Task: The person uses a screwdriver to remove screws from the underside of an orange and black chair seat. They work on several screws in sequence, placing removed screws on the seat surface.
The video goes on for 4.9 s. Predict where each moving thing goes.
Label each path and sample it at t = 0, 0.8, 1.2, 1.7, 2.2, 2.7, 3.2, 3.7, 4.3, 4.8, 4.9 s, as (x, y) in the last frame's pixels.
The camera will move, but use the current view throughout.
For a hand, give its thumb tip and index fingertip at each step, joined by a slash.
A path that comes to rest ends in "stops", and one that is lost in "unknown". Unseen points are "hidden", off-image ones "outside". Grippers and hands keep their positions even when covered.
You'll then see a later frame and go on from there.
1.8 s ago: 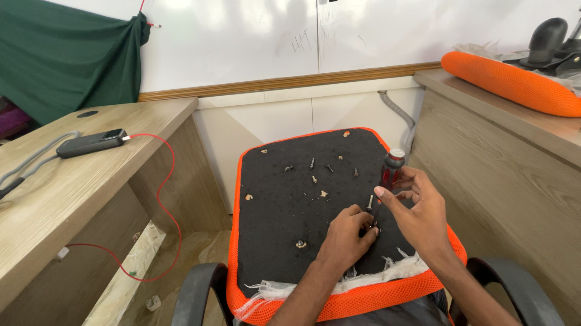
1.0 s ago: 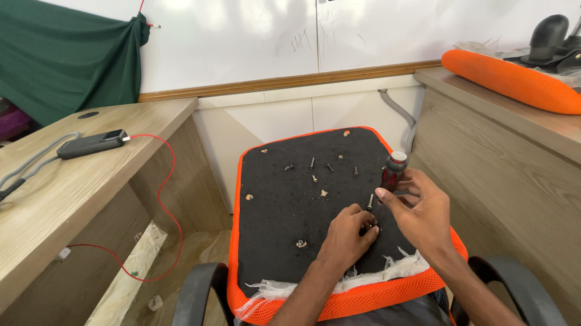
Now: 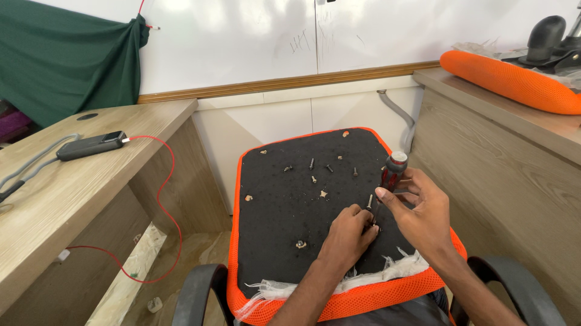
right hand: (380, 191)/(389, 175) (387, 188)/(396, 170) (385, 189)/(393, 172) (385, 190)/(390, 171) (392, 187)/(402, 166) (385, 190)/(394, 170) (387, 186)/(393, 166) (382, 190)/(395, 162) (385, 193)/(390, 170) (387, 188)/(393, 167) (389, 187)/(390, 169)

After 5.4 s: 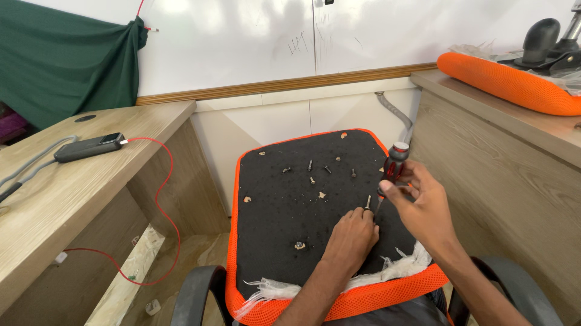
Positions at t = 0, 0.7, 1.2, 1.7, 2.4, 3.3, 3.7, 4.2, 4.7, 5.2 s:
right hand: (385, 186)/(392, 164) (389, 185)/(389, 165) (389, 184)/(393, 160) (384, 186)/(393, 164) (392, 186)/(392, 165) (384, 189)/(385, 164) (376, 194)/(384, 167) (379, 189)/(384, 167) (386, 187)/(393, 166) (384, 186)/(392, 169)

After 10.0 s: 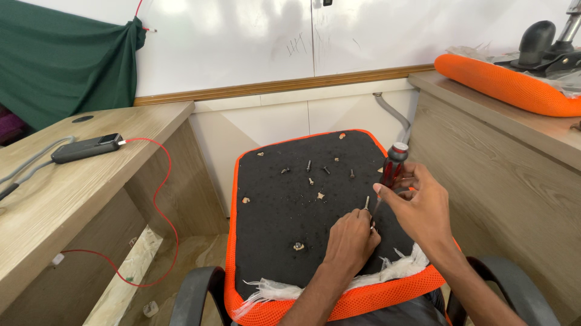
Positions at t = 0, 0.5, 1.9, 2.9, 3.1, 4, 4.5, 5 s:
right hand: (381, 189)/(397, 173) (386, 187)/(391, 172) (378, 188)/(385, 163) (384, 183)/(387, 165) (383, 185)/(392, 166) (376, 189)/(380, 171) (384, 187)/(386, 162) (378, 187)/(386, 167)

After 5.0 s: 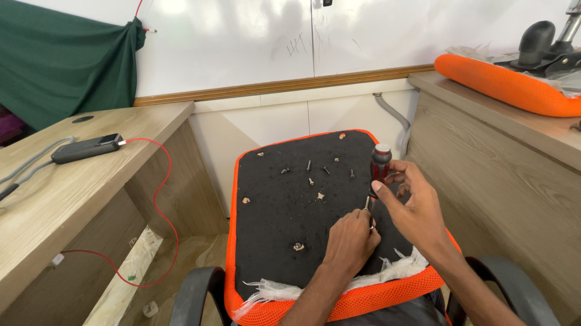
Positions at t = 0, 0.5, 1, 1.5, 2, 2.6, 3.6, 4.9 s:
red and black screwdriver: (378, 174) (394, 180) (388, 174) (386, 175) (390, 175) (394, 174) stops
right hand: (378, 187)/(385, 167) (371, 187)/(391, 161) (378, 185)/(390, 171) (378, 184)/(384, 167) (380, 184)/(384, 167) (386, 185)/(394, 168) (389, 181)/(396, 163) (385, 187)/(395, 163)

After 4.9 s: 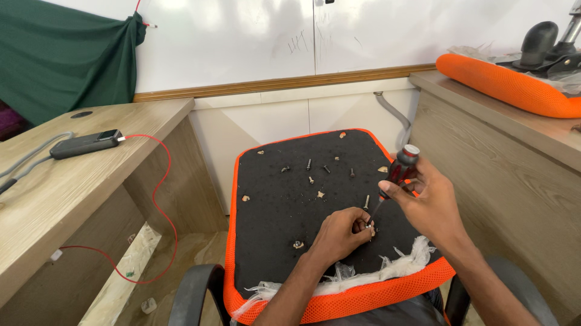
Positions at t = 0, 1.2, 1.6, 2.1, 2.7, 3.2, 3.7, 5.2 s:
red and black screwdriver: (395, 175) (395, 173) (389, 172) (385, 172) (381, 173) (384, 172) (380, 173) (376, 177)
right hand: (386, 185)/(396, 162) (391, 177)/(396, 155) (386, 177)/(390, 156) (387, 176)/(385, 158) (382, 177)/(385, 157) (381, 171)/(399, 137) (381, 169)/(382, 133) (370, 171)/(365, 147)

